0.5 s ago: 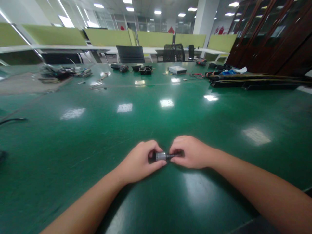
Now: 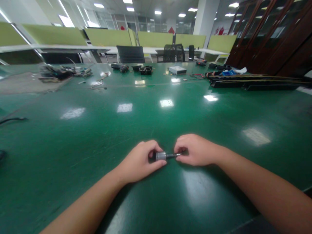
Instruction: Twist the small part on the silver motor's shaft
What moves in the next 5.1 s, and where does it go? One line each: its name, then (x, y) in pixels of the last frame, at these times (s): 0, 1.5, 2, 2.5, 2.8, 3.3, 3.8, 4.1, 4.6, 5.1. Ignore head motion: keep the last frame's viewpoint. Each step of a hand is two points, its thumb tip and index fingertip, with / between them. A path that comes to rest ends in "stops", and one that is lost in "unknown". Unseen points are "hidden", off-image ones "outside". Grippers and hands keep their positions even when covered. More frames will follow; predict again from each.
small dark shaft part: (178, 154) (170, 156) (170, 156) (171, 155) (172, 156) (173, 155) (175, 155) (181, 154) (181, 154) (171, 155)
right hand: (179, 159)/(178, 157) (172, 160)/(168, 158) (172, 160)/(168, 158) (173, 160)/(170, 158) (174, 160)/(171, 158) (173, 162)/(172, 159) (176, 159)/(175, 158) (183, 158)/(182, 156) (183, 159)/(181, 157) (174, 160)/(169, 158)

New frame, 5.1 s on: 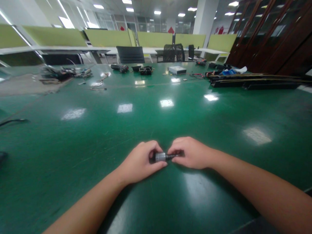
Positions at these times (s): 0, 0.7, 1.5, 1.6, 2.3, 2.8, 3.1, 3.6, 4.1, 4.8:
small dark shaft part: (172, 156) (170, 157) (170, 157) (170, 157) (172, 157) (178, 156) (184, 153) (178, 155) (171, 156) (170, 156)
right hand: (174, 161)/(169, 159) (172, 161)/(169, 160) (171, 161)/(169, 158) (172, 161)/(169, 158) (173, 161)/(171, 159) (179, 160)/(177, 158) (187, 158)/(185, 156) (179, 159)/(177, 157) (173, 160)/(168, 158) (172, 159)/(168, 157)

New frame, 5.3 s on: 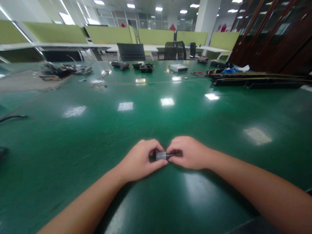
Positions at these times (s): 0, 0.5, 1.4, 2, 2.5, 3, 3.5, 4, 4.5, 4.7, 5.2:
small dark shaft part: (169, 155) (172, 156) (182, 154) (170, 156) (169, 156) (170, 156) (171, 156) (176, 155) (183, 154) (182, 153) (170, 156)
right hand: (170, 159)/(168, 157) (174, 160)/(171, 158) (184, 160)/(182, 157) (173, 159)/(169, 156) (172, 161)/(168, 158) (171, 161)/(169, 158) (172, 161)/(170, 158) (178, 160)/(177, 158) (186, 158)/(183, 157) (183, 158)/(180, 156) (171, 162)/(168, 158)

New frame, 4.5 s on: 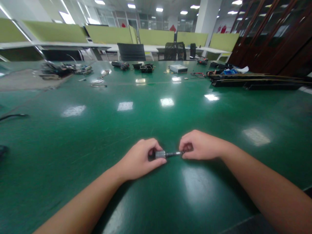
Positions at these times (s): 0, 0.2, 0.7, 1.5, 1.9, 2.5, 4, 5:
small dark shaft part: (182, 153) (181, 152) (169, 154) (169, 154) (169, 154) (170, 154) (179, 152) (169, 153)
right hand: (185, 157)/(182, 156) (182, 157)/(179, 155) (170, 161)/(168, 156) (170, 160)/(167, 156) (170, 159)/(167, 156) (172, 159)/(169, 157) (180, 156)/(177, 154) (170, 158)/(166, 155)

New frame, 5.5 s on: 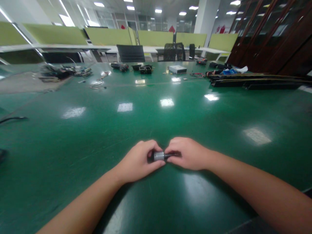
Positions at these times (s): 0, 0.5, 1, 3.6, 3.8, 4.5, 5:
silver motor with shaft: (159, 156) (160, 156) (160, 155) (161, 163) (161, 162) (160, 159) (159, 157)
small dark shaft part: (168, 155) (167, 156) (168, 155) (173, 159) (173, 158) stops
right hand: (169, 160)/(166, 157) (172, 157)/(165, 149) (170, 159)/(167, 157) (176, 164)/(172, 160) (176, 164)/(172, 159) (175, 160)/(172, 157) (174, 161)/(174, 158)

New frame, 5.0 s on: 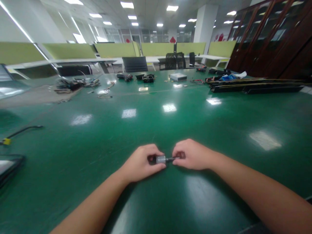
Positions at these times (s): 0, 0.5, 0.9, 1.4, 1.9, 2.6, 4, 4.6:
small dark shaft part: (174, 159) (184, 157) (182, 157) (169, 159) (168, 158) (165, 155) (167, 157) (169, 157)
left hand: (164, 165)/(165, 160) (165, 167)/(165, 161) (165, 166)/(165, 161) (163, 167)/(163, 160) (162, 165)/(162, 160) (159, 162)/(160, 155) stops
right hand: (175, 163)/(175, 161) (184, 162)/(183, 159) (182, 164)/(182, 160) (170, 165)/(168, 162) (169, 161)/(167, 159) (169, 159)/(164, 155) (168, 160)/(165, 158) (172, 160)/(168, 159)

